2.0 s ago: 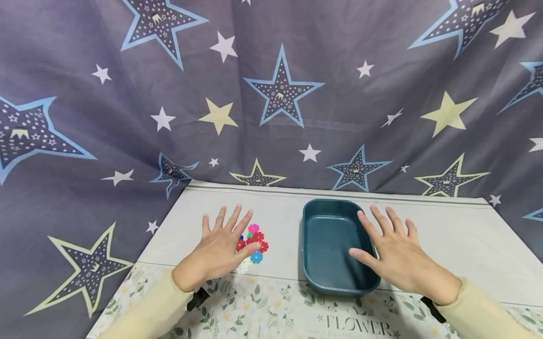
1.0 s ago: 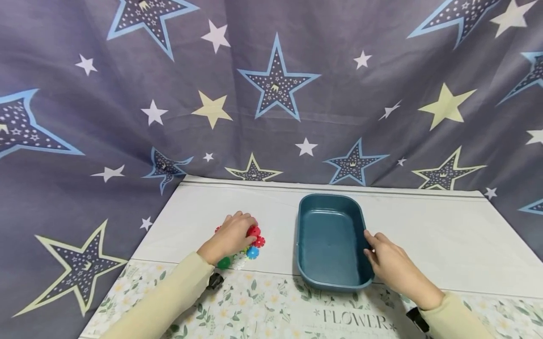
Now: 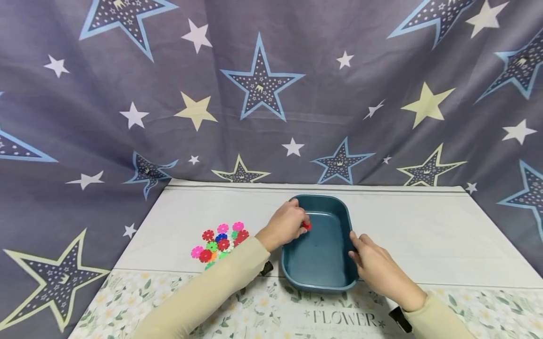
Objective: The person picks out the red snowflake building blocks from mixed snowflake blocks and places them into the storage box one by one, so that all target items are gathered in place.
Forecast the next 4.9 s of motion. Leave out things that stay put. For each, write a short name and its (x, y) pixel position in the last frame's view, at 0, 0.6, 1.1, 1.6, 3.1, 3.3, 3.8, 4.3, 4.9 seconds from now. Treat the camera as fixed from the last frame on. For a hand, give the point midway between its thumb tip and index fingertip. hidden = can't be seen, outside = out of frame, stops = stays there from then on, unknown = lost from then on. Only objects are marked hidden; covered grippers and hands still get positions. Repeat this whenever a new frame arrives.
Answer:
red snowflake block: (242, 235) (242, 235) (242, 235) (242, 235) (265, 222) (284, 220) (310, 231) stops
left hand: (303, 227) (297, 231) (299, 224) (259, 221) (260, 225) (276, 226) (300, 232) (296, 237) (297, 238)

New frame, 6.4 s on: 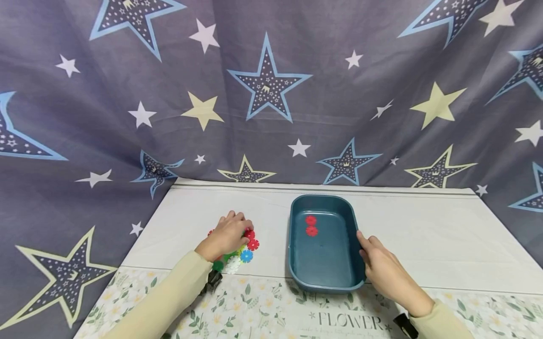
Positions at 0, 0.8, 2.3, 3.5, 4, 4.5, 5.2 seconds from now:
red snowflake block: (249, 234) (263, 230) (317, 245) (313, 243) stops
red snowflake block: (253, 245) (253, 245) (253, 245) (253, 245) (253, 245) (253, 245) (260, 236)
left hand: (247, 236) (260, 226) (307, 244) (283, 223) (242, 227) (235, 236) (254, 237)

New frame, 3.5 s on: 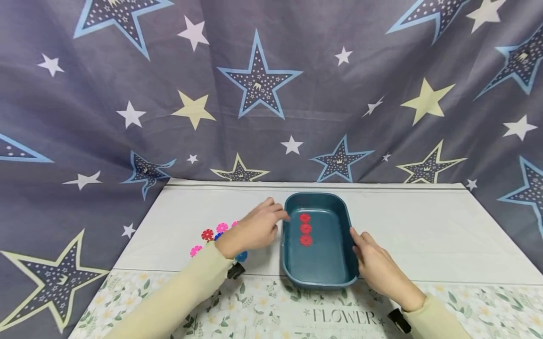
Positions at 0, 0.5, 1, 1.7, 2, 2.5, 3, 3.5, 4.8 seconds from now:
red snowflake block: (249, 239) (249, 239) (249, 239) (252, 236) (256, 232) (282, 226) (304, 246) (310, 255) (306, 251)
left hand: (276, 221) (235, 227) (228, 235) (248, 236) (249, 228) (274, 230) (297, 249) (292, 258) (224, 226)

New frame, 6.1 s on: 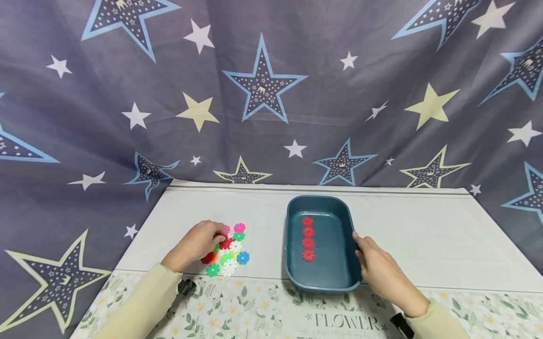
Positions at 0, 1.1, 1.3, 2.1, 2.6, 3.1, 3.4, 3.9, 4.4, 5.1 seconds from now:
red snowflake block: (226, 243) (310, 255) (310, 264) (316, 267) (308, 270) stops
red snowflake block: hidden (226, 243) (226, 243) (226, 243) (226, 243) (226, 243) (226, 243) (226, 243) (229, 242) (245, 227)
left hand: (221, 240) (298, 262) (301, 269) (297, 267) (307, 264) (304, 246) (268, 227) (217, 229) (228, 245) (239, 227)

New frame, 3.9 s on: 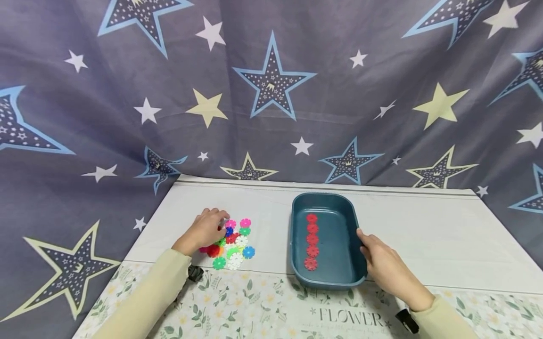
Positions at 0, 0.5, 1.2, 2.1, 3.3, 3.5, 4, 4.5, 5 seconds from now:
red snowflake block: (232, 238) (235, 237) (252, 222) (319, 217) (331, 219) (334, 217) (328, 217) stops
left hand: (224, 224) (234, 239) (246, 222) (309, 223) (319, 218) (324, 219) (318, 210) (258, 206) (223, 237)

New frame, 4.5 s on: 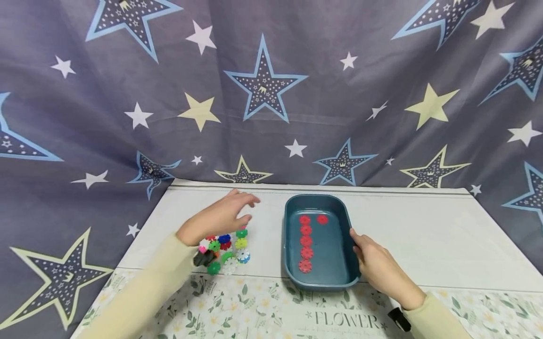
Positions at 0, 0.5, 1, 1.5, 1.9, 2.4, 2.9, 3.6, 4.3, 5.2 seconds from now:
red snowflake block: (211, 235) (211, 234) (210, 234) (213, 232) (231, 219) (269, 218) (306, 220) (328, 236) (327, 232) (323, 229)
left hand: (251, 209) (217, 242) (206, 235) (208, 230) (227, 221) (260, 223) (294, 221) (313, 239) (317, 236) (233, 235)

